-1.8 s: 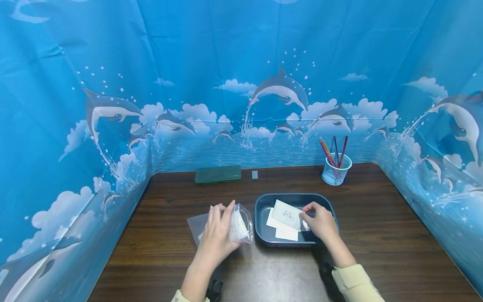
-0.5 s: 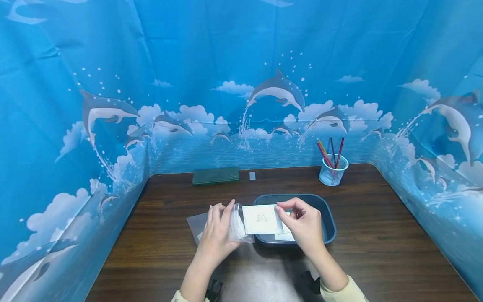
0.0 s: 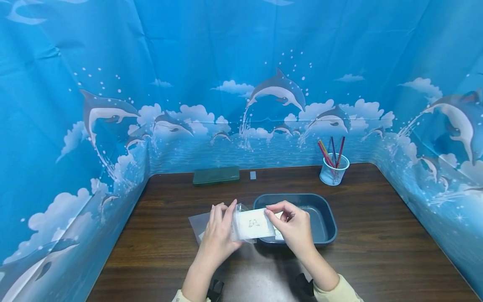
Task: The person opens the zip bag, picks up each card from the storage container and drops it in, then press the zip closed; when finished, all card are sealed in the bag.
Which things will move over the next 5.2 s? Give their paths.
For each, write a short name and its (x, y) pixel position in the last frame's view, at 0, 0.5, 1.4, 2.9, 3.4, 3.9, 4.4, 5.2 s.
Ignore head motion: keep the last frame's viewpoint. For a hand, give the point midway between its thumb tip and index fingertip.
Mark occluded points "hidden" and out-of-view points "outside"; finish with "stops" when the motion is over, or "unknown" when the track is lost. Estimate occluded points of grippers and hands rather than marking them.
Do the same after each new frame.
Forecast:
white card with a drawn mark: (283, 220) (283, 220) (283, 220) (280, 221) (279, 216) (277, 208) (268, 211) (255, 219)
right hand: (261, 211) (255, 212) (271, 212) (289, 225) (285, 210) (283, 198) (277, 201) (256, 210)

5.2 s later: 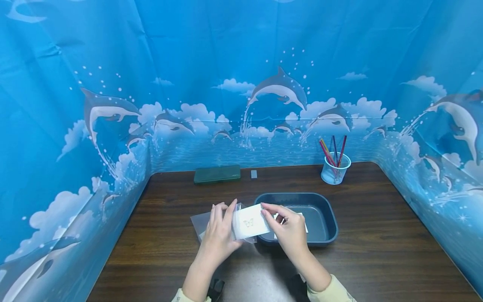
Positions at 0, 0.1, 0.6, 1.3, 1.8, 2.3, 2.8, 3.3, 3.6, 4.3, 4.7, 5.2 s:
white card with a drawn mark: (251, 222) (246, 224) (240, 225) hidden hidden hidden hidden hidden hidden hidden hidden hidden
plain white card: (295, 220) (295, 220) (295, 220) (295, 220) (290, 221) (289, 222) (281, 204) (264, 215) (257, 220) (253, 225) (242, 226) hidden
right hand: (256, 210) (252, 213) (259, 216) (293, 220) (294, 221) (293, 210) (287, 196) (270, 204) (262, 208) (252, 215) (243, 222) (271, 217)

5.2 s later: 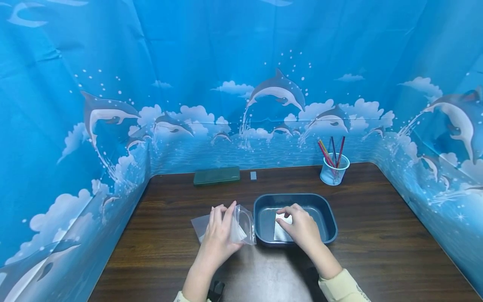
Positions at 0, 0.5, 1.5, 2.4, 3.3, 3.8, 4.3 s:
plain white card: (284, 227) (284, 227) (286, 223) (272, 201) (250, 217) (243, 223) (239, 226)
right hand: (271, 218) (288, 223) (288, 214) (282, 200) (260, 220) (250, 224) (245, 226)

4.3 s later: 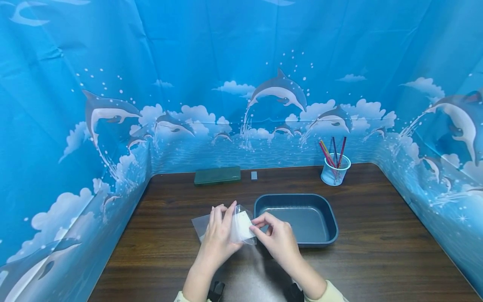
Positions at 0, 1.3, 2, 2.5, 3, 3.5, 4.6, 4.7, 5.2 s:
clear plastic zip bag: (228, 226) (244, 218) (265, 230) (265, 235) (263, 234) (263, 234) (258, 235) (258, 234) (254, 231)
left hand: (234, 223) (242, 211) (256, 218) (259, 218) (258, 219) (257, 219) (246, 218) (243, 217) (234, 217)
right hand: (245, 226) (254, 217) (267, 215) (262, 219) (262, 219) (261, 218) (266, 217) (265, 216) (270, 215)

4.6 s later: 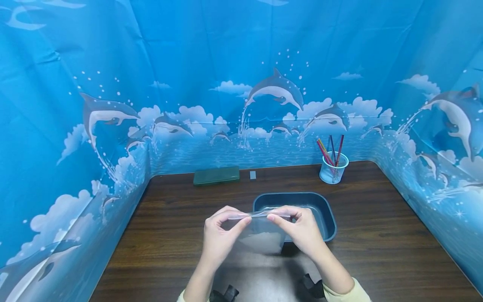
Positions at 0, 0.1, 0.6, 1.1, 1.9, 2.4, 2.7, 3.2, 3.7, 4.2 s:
clear plastic zip bag: (256, 233) (255, 233) (251, 230) (247, 231) (243, 233) (226, 223) (223, 226) (224, 229) (227, 234) (229, 238)
left hand: (244, 217) (240, 216) (231, 216) (225, 216) (221, 208) (196, 195) (194, 198) (202, 203) (208, 208) (209, 213)
right hand: (263, 216) (263, 215) (268, 214) (269, 213) (261, 218) (250, 245) (246, 242) (240, 252) (242, 258) (244, 262)

